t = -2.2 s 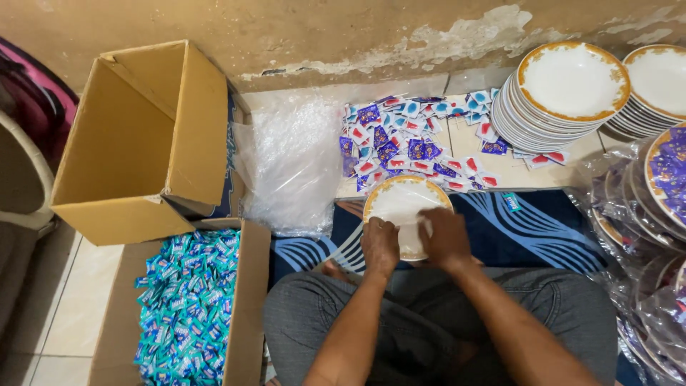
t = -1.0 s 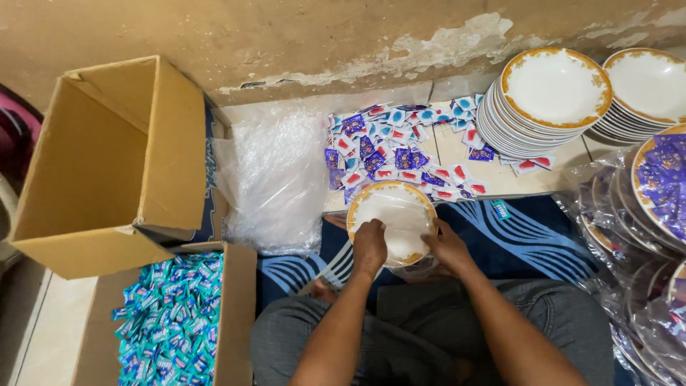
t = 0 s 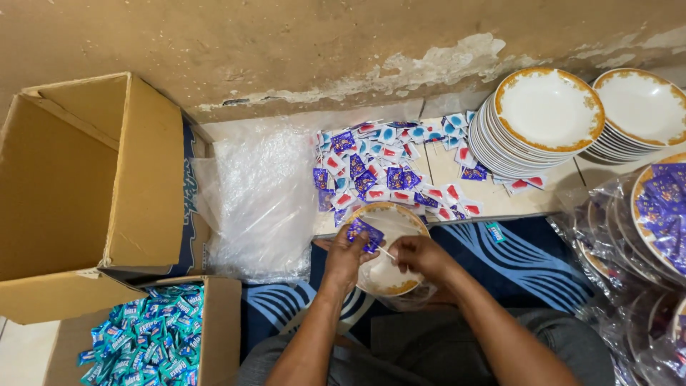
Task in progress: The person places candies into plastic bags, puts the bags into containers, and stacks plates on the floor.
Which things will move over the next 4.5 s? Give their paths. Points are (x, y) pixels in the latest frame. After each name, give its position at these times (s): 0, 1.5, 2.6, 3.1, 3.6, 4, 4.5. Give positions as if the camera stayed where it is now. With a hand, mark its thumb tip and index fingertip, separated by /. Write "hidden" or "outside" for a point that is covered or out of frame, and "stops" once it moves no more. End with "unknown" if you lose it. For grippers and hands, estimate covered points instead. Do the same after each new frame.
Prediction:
bunch of purple lollipops: (366, 235) (351, 226) stops
left hand: (366, 231)/(365, 224) (357, 226)/(346, 217) (352, 219)/(349, 217) (354, 227)/(345, 220) (346, 217)/(345, 219) (349, 224)/(342, 219) (351, 225)/(344, 219)
right hand: (391, 251)/(390, 256) (382, 247)/(380, 251) (383, 247)/(379, 242) (462, 214)/(469, 211) (442, 217)/(435, 214) (369, 253)/(370, 252) (458, 215)/(460, 206)

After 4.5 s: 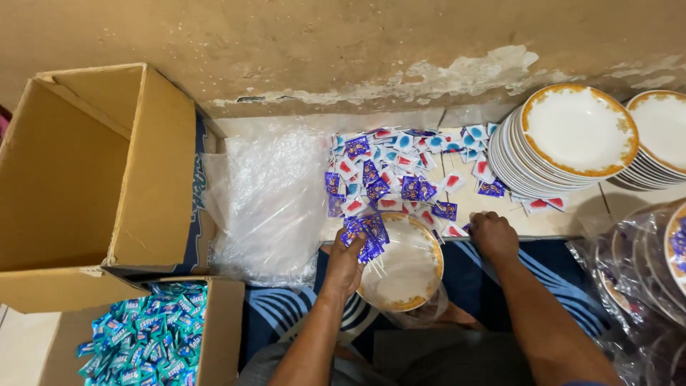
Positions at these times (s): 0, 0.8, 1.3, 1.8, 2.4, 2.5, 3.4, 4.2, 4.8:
bunch of purple lollipops: (366, 235) (373, 276) (372, 305) (389, 311) (413, 344) (411, 330) (395, 277) (391, 259) (391, 259)
left hand: (364, 233)/(356, 227) (367, 238)/(362, 242) (379, 272)/(369, 264) (404, 290)/(392, 271) (381, 292)/(375, 275) (375, 293)/(376, 276) (379, 295)/(378, 278) (379, 255)/(365, 249) (375, 230)/(377, 224)
right hand: (473, 229)/(476, 221) (407, 255)/(412, 249) (384, 285)/(383, 282) (394, 301)/(392, 309) (424, 332)/(424, 337) (420, 314)/(424, 320) (408, 311)/(401, 299) (444, 243)/(449, 241) (391, 267)/(389, 270)

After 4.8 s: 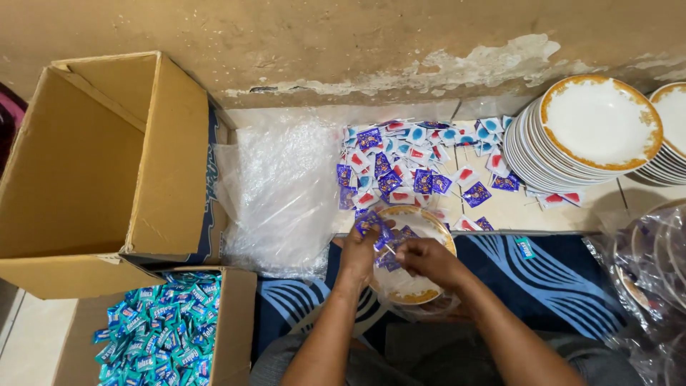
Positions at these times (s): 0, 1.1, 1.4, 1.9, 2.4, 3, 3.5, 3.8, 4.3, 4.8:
bunch of purple lollipops: (373, 228) (369, 220) (362, 222) (364, 223) (369, 224) (361, 224) (367, 222) (368, 224) (355, 224) (364, 221)
left hand: (385, 221)/(386, 215) (367, 232)/(359, 216) (369, 222)/(359, 213) (369, 224)/(363, 218) (377, 222)/(369, 216) (370, 222)/(362, 217) (375, 224)/(365, 216) (370, 220)/(365, 215) (363, 222)/(354, 218) (374, 220)/(361, 215)
right hand: (401, 258)/(398, 262) (397, 240)/(395, 237) (394, 236)/(394, 233) (467, 211)/(469, 211) (472, 198)/(470, 196) (408, 225)/(407, 217) (456, 205)/(458, 205) (470, 214)/(468, 215) (407, 226)/(407, 222) (446, 205)/(446, 205)

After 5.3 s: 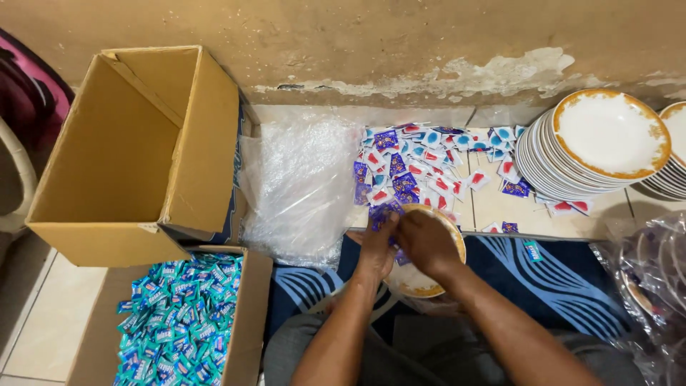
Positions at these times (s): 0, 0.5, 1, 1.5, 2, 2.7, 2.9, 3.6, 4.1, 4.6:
bunch of purple lollipops: (384, 217) (417, 248) (459, 300) (417, 268) (423, 247) (415, 251) stops
bunch of purple lollipops: hidden hidden hidden hidden hidden hidden hidden (411, 205) (383, 208) (387, 212)
left hand: (398, 208)/(389, 208) (423, 250)/(417, 239) (421, 288)/(408, 254) (405, 272)/(403, 263) (405, 274)/(403, 260) (413, 231)/(398, 229) (410, 226)/(397, 225) (415, 219)/(408, 213) (385, 206)/(383, 203) (387, 209)/(387, 206)
right hand: (397, 232)/(396, 223) (424, 269)/(418, 279) (473, 315)/(467, 317) (417, 264)/(420, 279) (415, 287)/(412, 273) (478, 226)/(480, 219) (457, 204)/(460, 191) (434, 233)/(427, 236) (465, 205)/(466, 182) (492, 215)/(499, 213)

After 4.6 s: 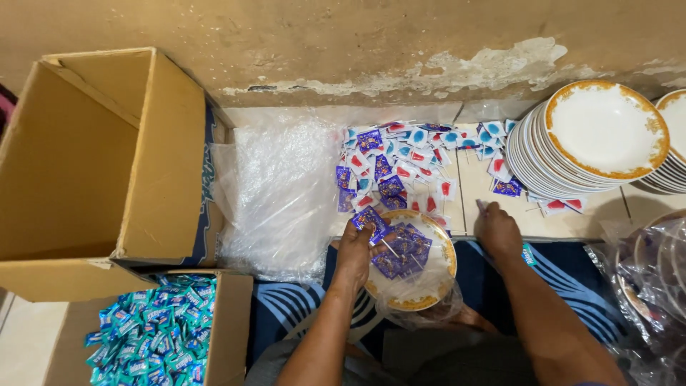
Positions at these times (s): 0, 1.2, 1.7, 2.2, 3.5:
left hand: (371, 222)/(370, 218) (369, 222)/(361, 215) (375, 225)/(369, 217) (369, 226)/(360, 216) (397, 233)/(388, 219)
right hand: (483, 218)/(490, 215) (473, 218)/(483, 215) (407, 241)/(416, 221) (413, 221)/(414, 217) (395, 229)/(387, 201)

